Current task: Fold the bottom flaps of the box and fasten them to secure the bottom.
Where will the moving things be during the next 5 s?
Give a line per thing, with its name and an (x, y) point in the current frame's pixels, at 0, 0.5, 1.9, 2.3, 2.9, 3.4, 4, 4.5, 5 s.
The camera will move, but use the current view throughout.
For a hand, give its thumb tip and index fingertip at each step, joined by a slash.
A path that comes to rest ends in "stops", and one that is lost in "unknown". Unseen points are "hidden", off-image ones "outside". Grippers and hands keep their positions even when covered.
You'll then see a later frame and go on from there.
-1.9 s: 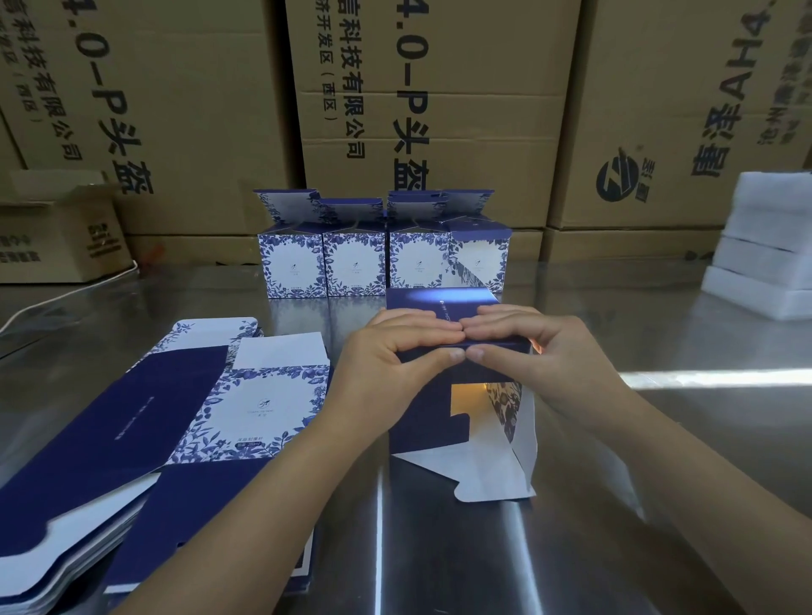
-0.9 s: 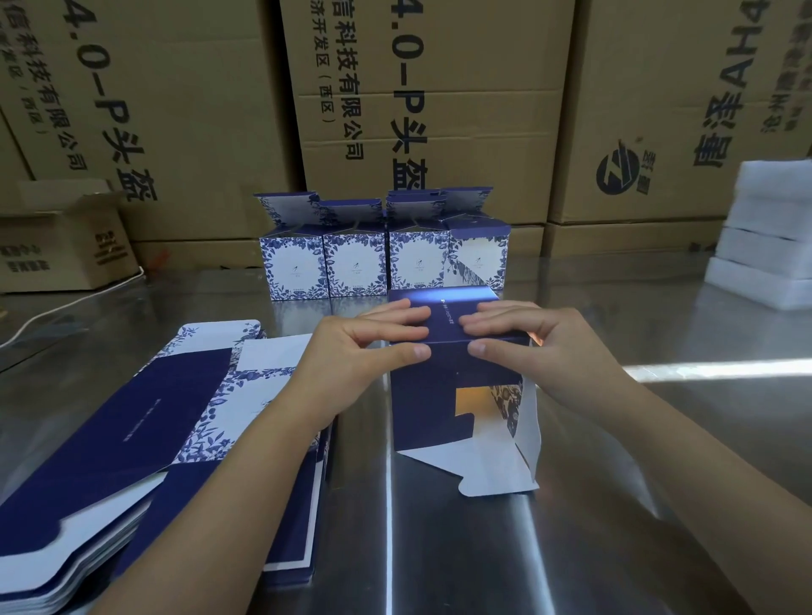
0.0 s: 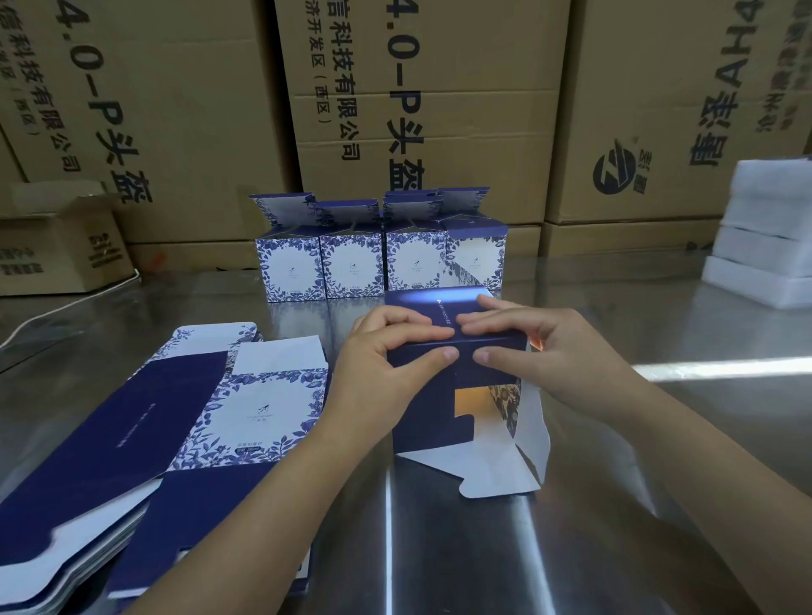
navy blue floral-patterned carton: (457, 379) (455, 377) (436, 356) (418, 332) (457, 317) (471, 328) (467, 348) stops
left hand: (457, 349)/(458, 326) (451, 348)/(454, 328) (422, 332)/(423, 310) (382, 307)/(368, 285) (418, 364)/(398, 294) (379, 329)/(410, 332) (395, 330)/(405, 348) (414, 340)/(413, 301) (397, 342)/(417, 319)
right hand: (474, 355)/(459, 329) (478, 355)/(479, 335) (505, 308)/(493, 298) (480, 388)/(466, 378) (530, 287)/(496, 280) (577, 270)/(513, 280) (541, 289)/(486, 316) (533, 292)/(488, 317) (479, 349)/(484, 320)

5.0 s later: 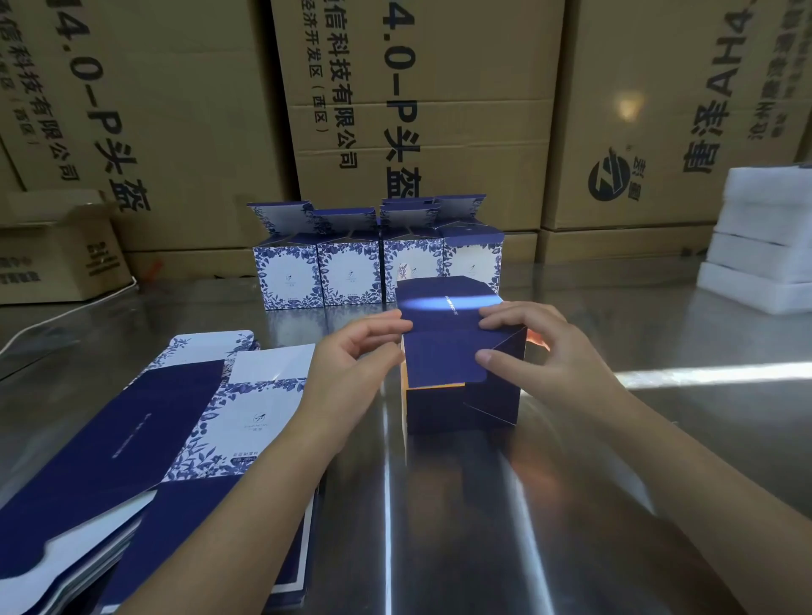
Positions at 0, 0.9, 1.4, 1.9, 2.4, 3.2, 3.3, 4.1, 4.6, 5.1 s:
navy blue floral-patterned carton: (459, 356) (474, 362) (481, 367) (489, 366) stops
left hand: (394, 351)/(413, 328) (417, 338)/(437, 339) (423, 351)/(456, 342) (423, 366)/(460, 334) (427, 370)/(463, 334) (425, 362)/(463, 334) (423, 360)/(463, 333) (427, 362)/(466, 336) (431, 364)/(463, 335) (430, 361)/(460, 331)
right hand: (475, 357)/(480, 329) (472, 362)/(472, 329) (457, 356)/(458, 333) (456, 351)/(456, 339) (457, 346)/(459, 339) (459, 353)/(456, 337) (464, 356)/(460, 336) (470, 350)/(471, 336) (468, 339)/(471, 336) (472, 348)/(470, 332)

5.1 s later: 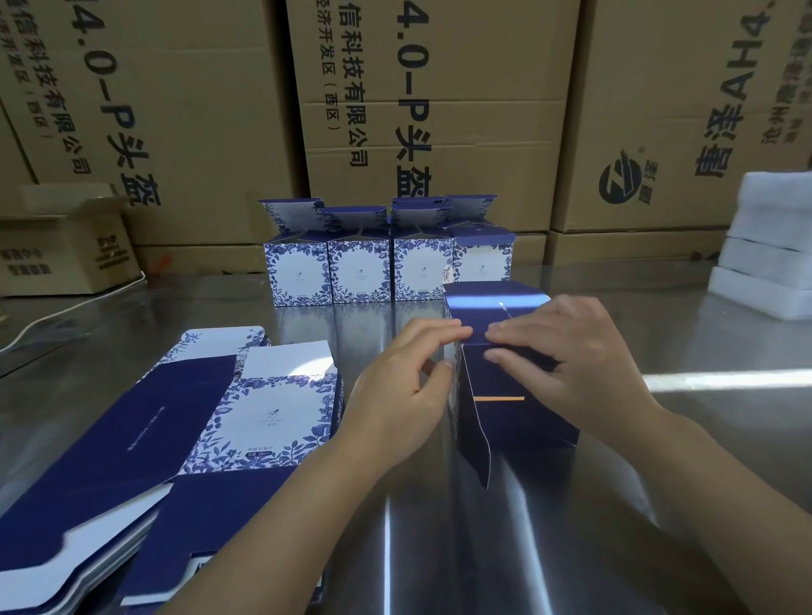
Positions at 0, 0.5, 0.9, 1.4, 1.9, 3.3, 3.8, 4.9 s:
navy blue floral-patterned carton: (510, 368) (511, 366) (510, 366) (503, 366) (490, 372) (477, 378) stops
left hand: (447, 361)/(477, 331) (446, 361)/(479, 330) (448, 362)/(477, 331) (445, 331)/(469, 331) (464, 363)/(476, 337) (463, 351)/(476, 339) stops
right hand: (489, 348)/(487, 332) (503, 353)/(499, 332) (499, 347)/(495, 332) (484, 350)/(485, 325) (491, 349)/(493, 333) (475, 355)/(470, 333) (473, 354)/(472, 341) (464, 362)/(471, 335)

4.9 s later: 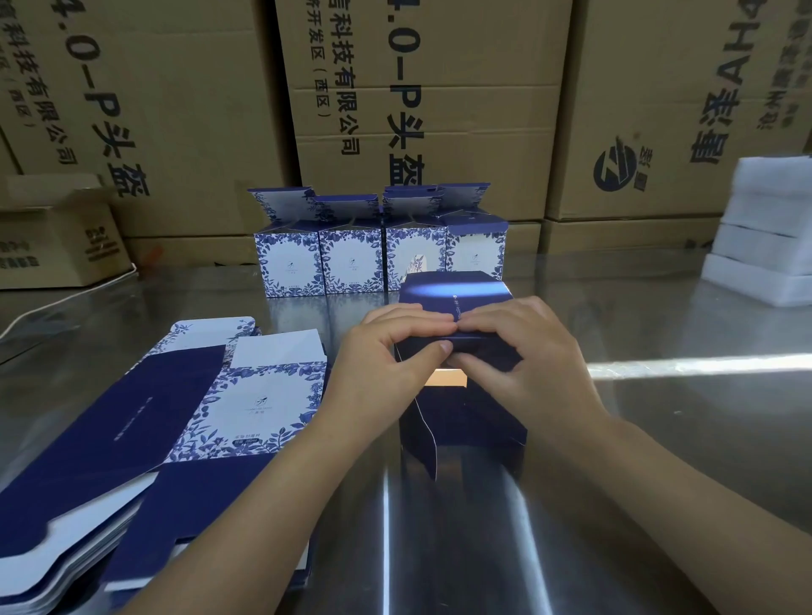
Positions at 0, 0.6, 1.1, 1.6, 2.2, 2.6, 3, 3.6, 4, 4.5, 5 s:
navy blue floral-patterned carton: (461, 361) (462, 362) (464, 362) (465, 361) (468, 361) (460, 360) (460, 358) (459, 357) (459, 355) (453, 354) (445, 338)
left hand: (447, 341)/(461, 319) (449, 339)/(464, 320) (447, 337)/(462, 317) (446, 336)/(461, 316) (429, 313)/(462, 315) (404, 311)/(454, 304) (387, 301)/(446, 298) (381, 302)/(446, 307) (404, 315)/(435, 283) (382, 325)/(393, 316) (410, 306)/(420, 296)
right hand: (451, 349)/(458, 322) (462, 346)/(461, 321) (468, 351)/(462, 320) (473, 350)/(459, 322) (504, 353)/(484, 319) (496, 348)/(478, 325) (502, 351)/(477, 321) (499, 345)/(481, 313) (503, 337)/(482, 315) (505, 300)/(472, 309) (517, 335)/(487, 315)

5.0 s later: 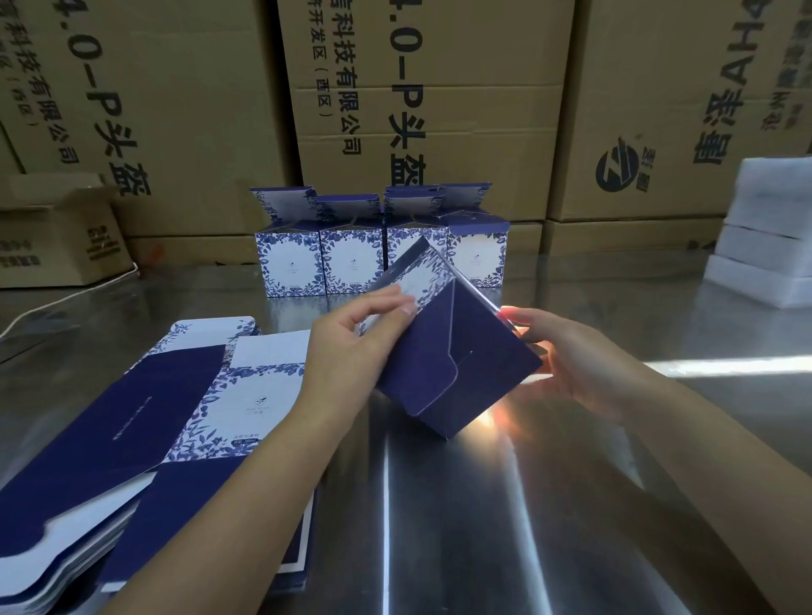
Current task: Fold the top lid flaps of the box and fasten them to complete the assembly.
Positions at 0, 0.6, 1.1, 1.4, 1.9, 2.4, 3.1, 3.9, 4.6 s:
navy blue floral-patterned carton: (445, 339) (459, 344) (465, 356) (467, 356) (469, 359) stops
left hand: (410, 306)/(420, 296) (401, 319)/(418, 320) (418, 325)/(437, 315) (435, 336)/(443, 307) (456, 363)/(450, 329) (458, 345)/(466, 316) (456, 344)/(465, 312) (456, 342)/(466, 320) (462, 348)/(452, 297)
right hand: (518, 336)/(487, 316) (516, 339)/(502, 358) (547, 277)/(520, 294) (474, 326)/(472, 298) (467, 367)/(459, 322) (471, 355)/(455, 319) (466, 353)/(454, 324) (468, 351)/(458, 327) (475, 358)/(464, 332)

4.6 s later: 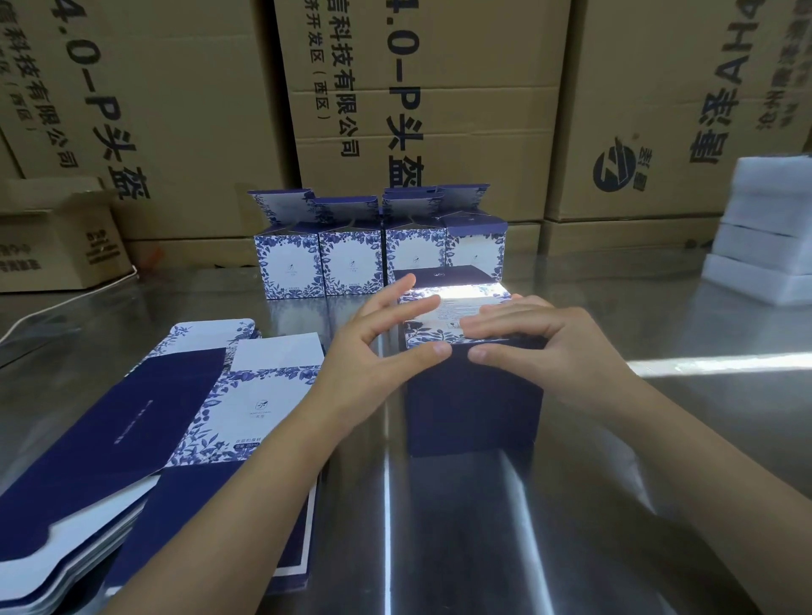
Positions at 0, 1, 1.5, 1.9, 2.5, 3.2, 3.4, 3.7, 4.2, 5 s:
navy blue floral-patterned carton: (471, 363) (467, 369) (467, 370) (469, 368) (460, 364) (454, 359) (454, 358) (449, 354) stops
left hand: (461, 348)/(451, 298) (455, 359)/(464, 331) (457, 356)/(465, 334) (455, 361)/(463, 333) (452, 359)/(458, 334) (444, 346)/(451, 330) (443, 343)/(454, 329) (440, 342)/(446, 319) (404, 325)/(407, 321) (414, 331)/(420, 329)
right hand: (474, 358)/(463, 332) (463, 363)/(458, 342) (458, 363)/(459, 346) (492, 371)/(469, 340) (476, 361)/(458, 331) (485, 355)/(471, 322) (482, 355)/(470, 322) (492, 349)/(475, 313) (509, 337)/(493, 310) (506, 335)/(493, 308)

